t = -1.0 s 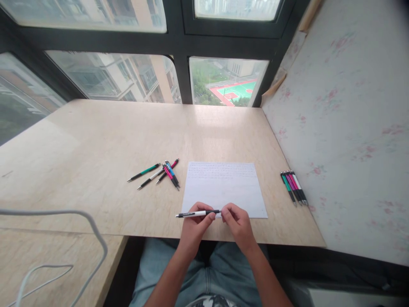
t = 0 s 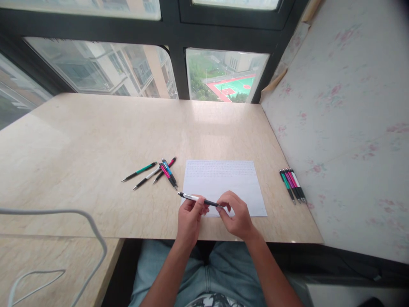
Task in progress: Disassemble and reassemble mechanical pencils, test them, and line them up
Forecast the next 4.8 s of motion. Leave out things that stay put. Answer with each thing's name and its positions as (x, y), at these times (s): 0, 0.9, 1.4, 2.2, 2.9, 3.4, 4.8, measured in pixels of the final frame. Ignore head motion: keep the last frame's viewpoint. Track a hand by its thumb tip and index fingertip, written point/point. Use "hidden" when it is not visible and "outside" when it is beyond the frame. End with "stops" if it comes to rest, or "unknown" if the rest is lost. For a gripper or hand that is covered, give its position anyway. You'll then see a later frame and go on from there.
white pencil barrel: (192, 198) (198, 206) (193, 204) (193, 203) (186, 203) (186, 203) (189, 201)
black rubber grip sleeve: (211, 203) (216, 205) (212, 205) (212, 201) (204, 200) (204, 199) (211, 182)
small metal cone tip: (220, 206) (220, 205) (221, 205) (220, 201) (213, 188) (208, 180) (208, 180)
left hand: (203, 200)/(204, 203) (210, 209)/(210, 205) (205, 204)/(205, 203) (206, 204)/(204, 200) (198, 202)/(198, 199) stops
right hand: (220, 209)/(219, 212) (225, 200)/(225, 217) (220, 209)/(219, 205) (222, 202)/(219, 203) (217, 180)/(213, 181) (218, 183)/(213, 179) (221, 180)/(217, 188)

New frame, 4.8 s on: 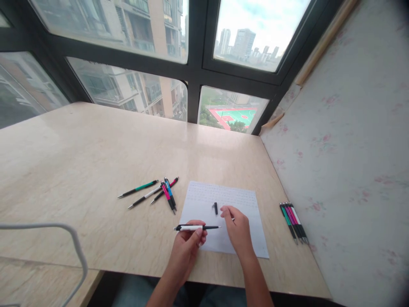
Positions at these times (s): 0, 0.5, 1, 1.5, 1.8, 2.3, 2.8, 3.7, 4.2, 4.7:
black plastic front tube: (210, 228) (213, 230) (215, 231) (215, 231) (215, 231) (215, 232) (214, 233) (220, 231) (234, 220) (218, 210)
right hand: (225, 207)/(220, 215) (220, 229)/(218, 236) (219, 233)/(217, 239) (222, 235)/(219, 231) (223, 233)/(219, 237) (225, 236)/(220, 237) (226, 237)/(218, 239) (227, 234)/(223, 232) (240, 225)/(239, 222) (222, 213)/(222, 214)

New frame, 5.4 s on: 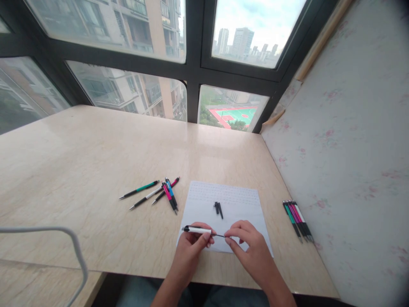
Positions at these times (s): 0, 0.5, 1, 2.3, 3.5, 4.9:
white pencil barrel: (199, 230) (195, 227) (202, 229) (203, 231) (214, 227) (233, 215)
thin dark refill tube: (219, 235) (216, 230) (222, 240) (225, 215) stops
left hand: (210, 233)/(210, 231) (206, 229)/(206, 227) (212, 234)/(212, 231) (213, 234)/(212, 230) (215, 236)/(213, 227) (217, 237)/(217, 244)
right hand: (230, 237)/(225, 239) (229, 210)/(228, 211) (231, 243)/(226, 246) (232, 227)/(230, 225) (227, 231)/(222, 232) (248, 232)/(253, 251)

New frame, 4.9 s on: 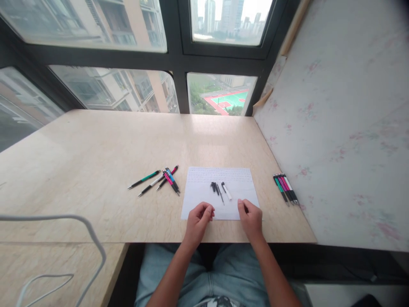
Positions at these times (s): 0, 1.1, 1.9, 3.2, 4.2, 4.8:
white pencil barrel: (227, 191) (215, 209) (211, 200) (224, 209) (211, 201) (202, 199)
left hand: (212, 207)/(213, 213) (213, 211)/(216, 212) (208, 207)/(210, 207) (219, 212)/(219, 206) (215, 207)/(215, 204) (202, 200)/(204, 200)
right hand: (239, 202)/(244, 216) (219, 209)/(216, 217) (217, 203)/(216, 203) (227, 203)/(226, 206) (224, 191)/(221, 190) (212, 208)/(210, 206)

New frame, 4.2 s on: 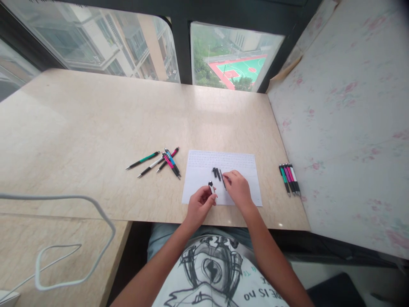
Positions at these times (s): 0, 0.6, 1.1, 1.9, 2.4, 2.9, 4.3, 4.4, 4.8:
white pencil barrel: (212, 189) (203, 186) (204, 188) (204, 190) (202, 187) (204, 189) (194, 185) (194, 185) (203, 189)
thin dark refill tube: (222, 178) (222, 178) (222, 178) (222, 178) (222, 178) (223, 177) (221, 192) (221, 193) (218, 196)
left hand: (216, 196)/(216, 192) (203, 188)/(205, 188) (206, 190)/(207, 190) (204, 191)/(206, 191) (203, 189)/(204, 188) (206, 192)/(208, 191) (197, 187)/(197, 186) (196, 187)/(197, 186) (205, 192)/(206, 190)
right hand: (226, 178)/(222, 177) (213, 197)/(212, 194) (217, 200)/(214, 198) (226, 186)/(227, 186) (231, 185)/(230, 188) (230, 184)/(230, 185) (236, 198)/(230, 197) (236, 199)/(230, 197) (228, 197)/(224, 192)

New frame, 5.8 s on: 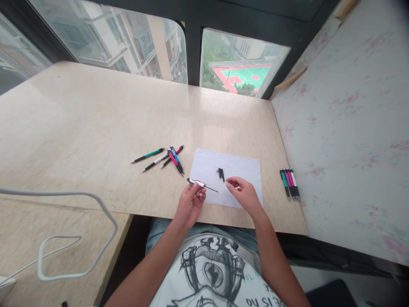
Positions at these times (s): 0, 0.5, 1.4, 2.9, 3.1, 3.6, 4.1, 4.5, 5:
white pencil barrel: (197, 182) (195, 182) (195, 182) (206, 187) (202, 185) (198, 183) (198, 183) (198, 182) (206, 187)
black plastic front tube: (222, 175) (222, 175) (222, 175) (222, 175) (222, 175) (227, 173) (236, 190) (234, 190) (222, 191)
left hand: (199, 185)/(199, 183) (198, 183)/(197, 182) (198, 184)/(198, 182) (208, 189)/(208, 188) (204, 187)/(204, 185) (201, 186)/(200, 184) (201, 185)/(200, 183) (201, 184)/(200, 182) (209, 189)/(209, 187)
right hand: (228, 185)/(226, 182) (228, 193)/(225, 191) (228, 194)/(225, 192) (225, 195)/(221, 195) (232, 187)/(228, 187) (231, 177)/(230, 179) (243, 192)/(243, 191) (241, 192)/(240, 192) (227, 194)/(226, 192)

